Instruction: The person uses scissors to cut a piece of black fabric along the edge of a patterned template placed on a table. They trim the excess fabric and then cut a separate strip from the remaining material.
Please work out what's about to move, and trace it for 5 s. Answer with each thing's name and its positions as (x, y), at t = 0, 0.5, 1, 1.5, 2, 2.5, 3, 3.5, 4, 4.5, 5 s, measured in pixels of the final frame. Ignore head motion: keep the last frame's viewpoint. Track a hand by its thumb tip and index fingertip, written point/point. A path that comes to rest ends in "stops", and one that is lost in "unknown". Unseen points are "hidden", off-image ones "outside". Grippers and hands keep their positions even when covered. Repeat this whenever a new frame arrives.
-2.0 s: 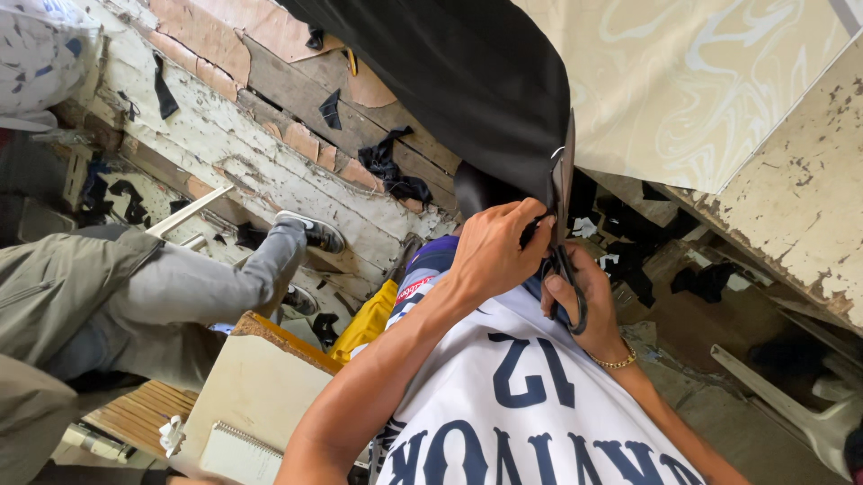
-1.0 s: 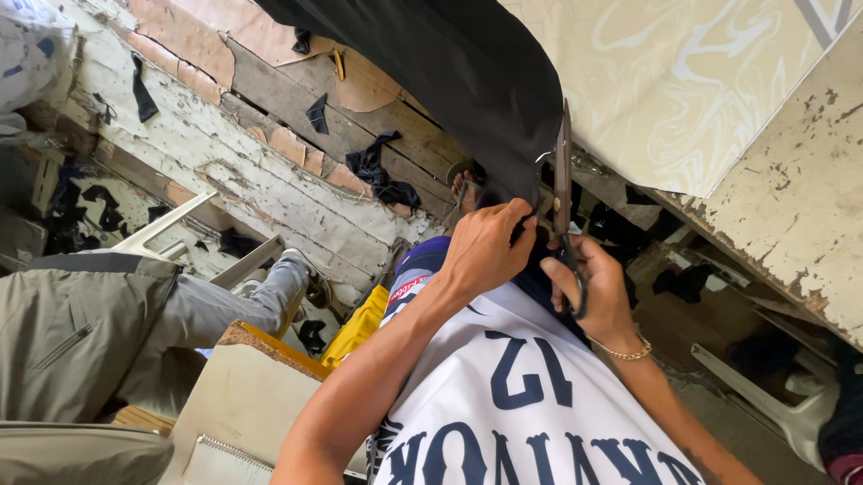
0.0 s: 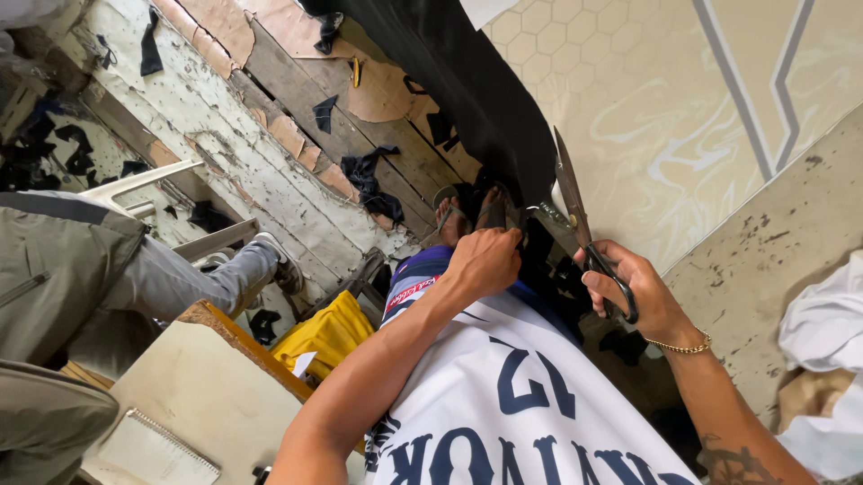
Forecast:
large black-handled scissors: (581, 229) (594, 208) (589, 188) (581, 155) (566, 125) (550, 99) (545, 86) (538, 86) (530, 95) (473, 141) (388, 82)
large black fabric sheet: (465, 88) (451, 63) (445, 60) (433, 51) (422, 54) (406, 32) (415, 34) (417, 35) outside outside outside
left hand: (512, 254)/(511, 245) (545, 171)/(528, 189) (542, 171)/(535, 190) (540, 169)/(537, 190) (538, 174)/(534, 193) (540, 171)/(537, 188) (538, 171)/(536, 190) (540, 171)/(537, 191) (505, 177)/(487, 198) outside outside
right hand: (582, 273)/(579, 262) (601, 260)/(596, 243) (602, 239)/(595, 224) (598, 193)/(589, 187) (582, 156)/(575, 156) (567, 125)/(557, 134) (558, 114)/(554, 118) (546, 126)/(552, 119) (531, 144)/(536, 128) (438, 185)/(472, 183) (327, 80)/(353, 121)

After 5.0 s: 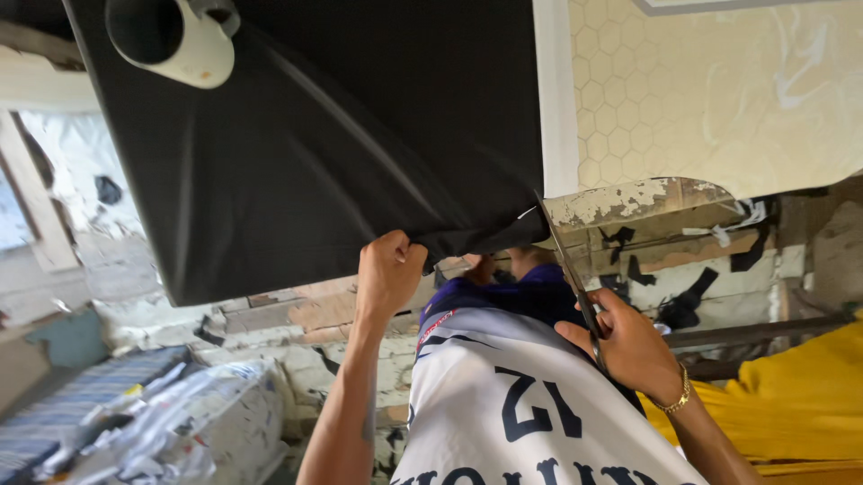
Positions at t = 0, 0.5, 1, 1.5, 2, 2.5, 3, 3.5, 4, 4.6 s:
large black-handled scissors: (573, 280) (554, 250) (551, 246) (546, 222) (550, 188) (546, 162) (543, 127) (536, 94) (532, 89) (524, 40)
large black fabric sheet: (344, 135) (337, 107) (334, 100) (328, 97) (326, 75) (325, 89) (310, 76) (307, 46) (301, 39) (298, 42)
left hand: (412, 253)/(390, 263) (418, 253)/(411, 264) (416, 252)/(411, 261) (420, 251)/(414, 265) (418, 252)/(414, 263) (417, 251)/(414, 264) (412, 250)/(389, 257) (414, 248)/(389, 255) (414, 252)/(387, 255) (411, 259)/(388, 263)
right hand: (557, 326)/(581, 320) (534, 304)/(560, 292) (526, 295)/(544, 288) (526, 269)/(534, 266) (534, 225)/(537, 236) (532, 197)/(534, 211) (527, 160)/(529, 177) (524, 127)/(525, 149) (508, 121)/(525, 138) (499, 71)/(520, 93)

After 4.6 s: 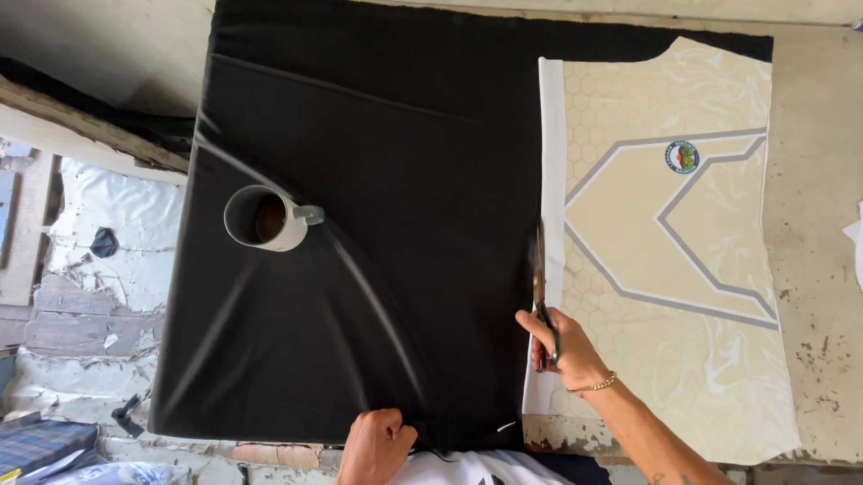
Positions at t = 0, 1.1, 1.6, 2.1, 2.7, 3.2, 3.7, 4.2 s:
large black-handled scissors: (539, 296) (549, 227) (554, 190) (549, 159) (548, 133) (541, 100) (541, 77) (537, 75)
left hand: (401, 434)/(381, 437) (406, 433)/(385, 441) (409, 429)/(388, 439) (407, 430)/(391, 443) (408, 431)/(389, 441) (412, 432)/(389, 440) (405, 418)/(378, 428) (391, 411)/(386, 413)
right hand: (518, 314)/(529, 330) (528, 242)/(542, 261) (534, 204)/(552, 225) (532, 168)/(539, 191) (526, 140)/(543, 159) (521, 113)/(534, 134) (521, 85)/(535, 109) (521, 83)/(535, 112)

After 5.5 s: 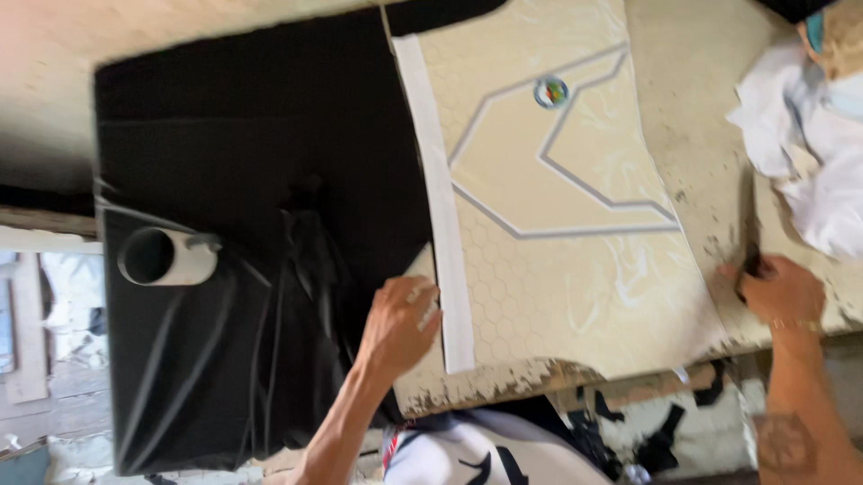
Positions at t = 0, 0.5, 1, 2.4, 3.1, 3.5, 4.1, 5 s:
large black-handled scissors: (750, 242) (743, 235) (743, 235) (743, 235) (747, 234) (773, 290) (736, 335) (725, 322)
beige patterned shirt template: (556, 195) (548, 221) (586, 281) (540, 134) (573, 225) (558, 221) stops
left hand: (438, 311)/(436, 289) (453, 362)/(456, 357) (468, 412)/(468, 408) (554, 238)/(558, 220) (599, 286)/(577, 246) (632, 299)/(600, 262) (662, 287)/(644, 267) (665, 288)/(637, 271)
right hand: (723, 267)/(751, 278) (696, 320)/(708, 325) (777, 373)/(779, 354) (624, 248)/(621, 219) (740, 283)/(767, 248) (768, 304)/(782, 278) (773, 380)/(751, 365) (741, 365)/(745, 359)

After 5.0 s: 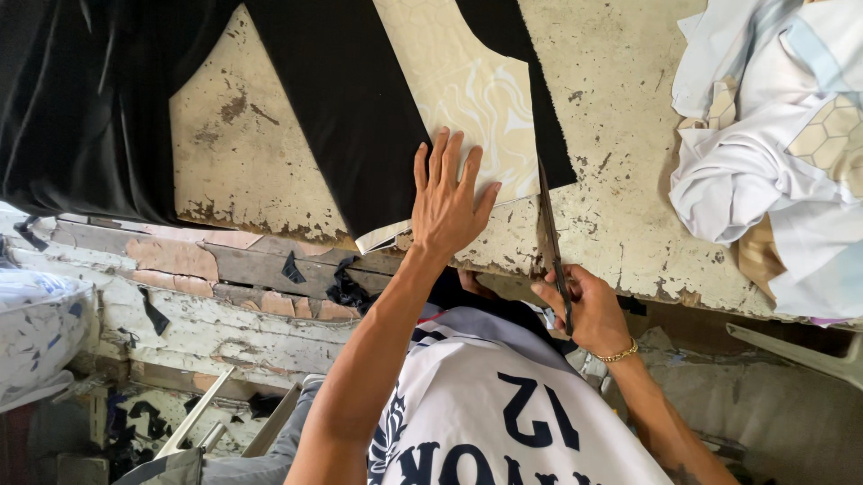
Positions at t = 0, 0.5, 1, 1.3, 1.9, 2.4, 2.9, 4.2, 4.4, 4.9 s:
large black-handled scissors: (553, 249) (550, 220) (549, 204) (548, 197) (549, 167) (546, 144) (546, 116) (595, 123) stops
left hand: (500, 183)/(479, 152) (499, 182)/(478, 151) (498, 179)/(478, 152) (499, 178)/(478, 151) (499, 176)/(480, 150) (500, 175)/(482, 151) (499, 176)/(482, 151) (538, 172)/(519, 131) stops
right hand: (534, 287)/(546, 286) (526, 250)/(538, 258) (524, 236)/(537, 244) (522, 227)/(536, 230) (520, 202)/(535, 204) (513, 184)/(533, 182) (514, 152)/(532, 154) (620, 148)/(611, 127) (621, 146)/(610, 139) (621, 158)/(616, 143)

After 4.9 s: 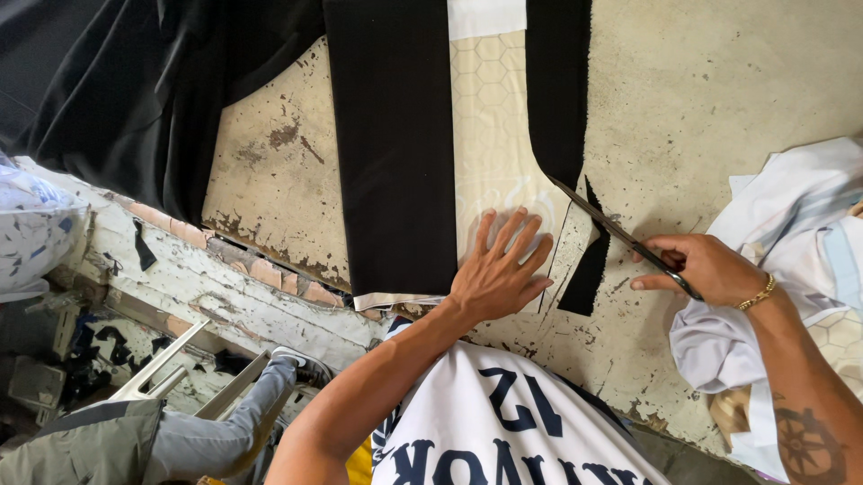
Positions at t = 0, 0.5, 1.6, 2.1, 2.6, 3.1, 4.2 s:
large black-handled scissors: (620, 234) (603, 237) (562, 234) (547, 215) (539, 200) (535, 163) (531, 104)
left hand: (554, 280)/(547, 239) (552, 279)/(546, 240) (502, 271)/(495, 239) (498, 273)/(494, 241) stops
right hand: (634, 286)/(634, 263) (601, 286)/(613, 266) (538, 277)/(568, 266) (519, 263)/(546, 254) (513, 240)/(537, 236) (500, 206)/(524, 209) (501, 144)/(522, 157)

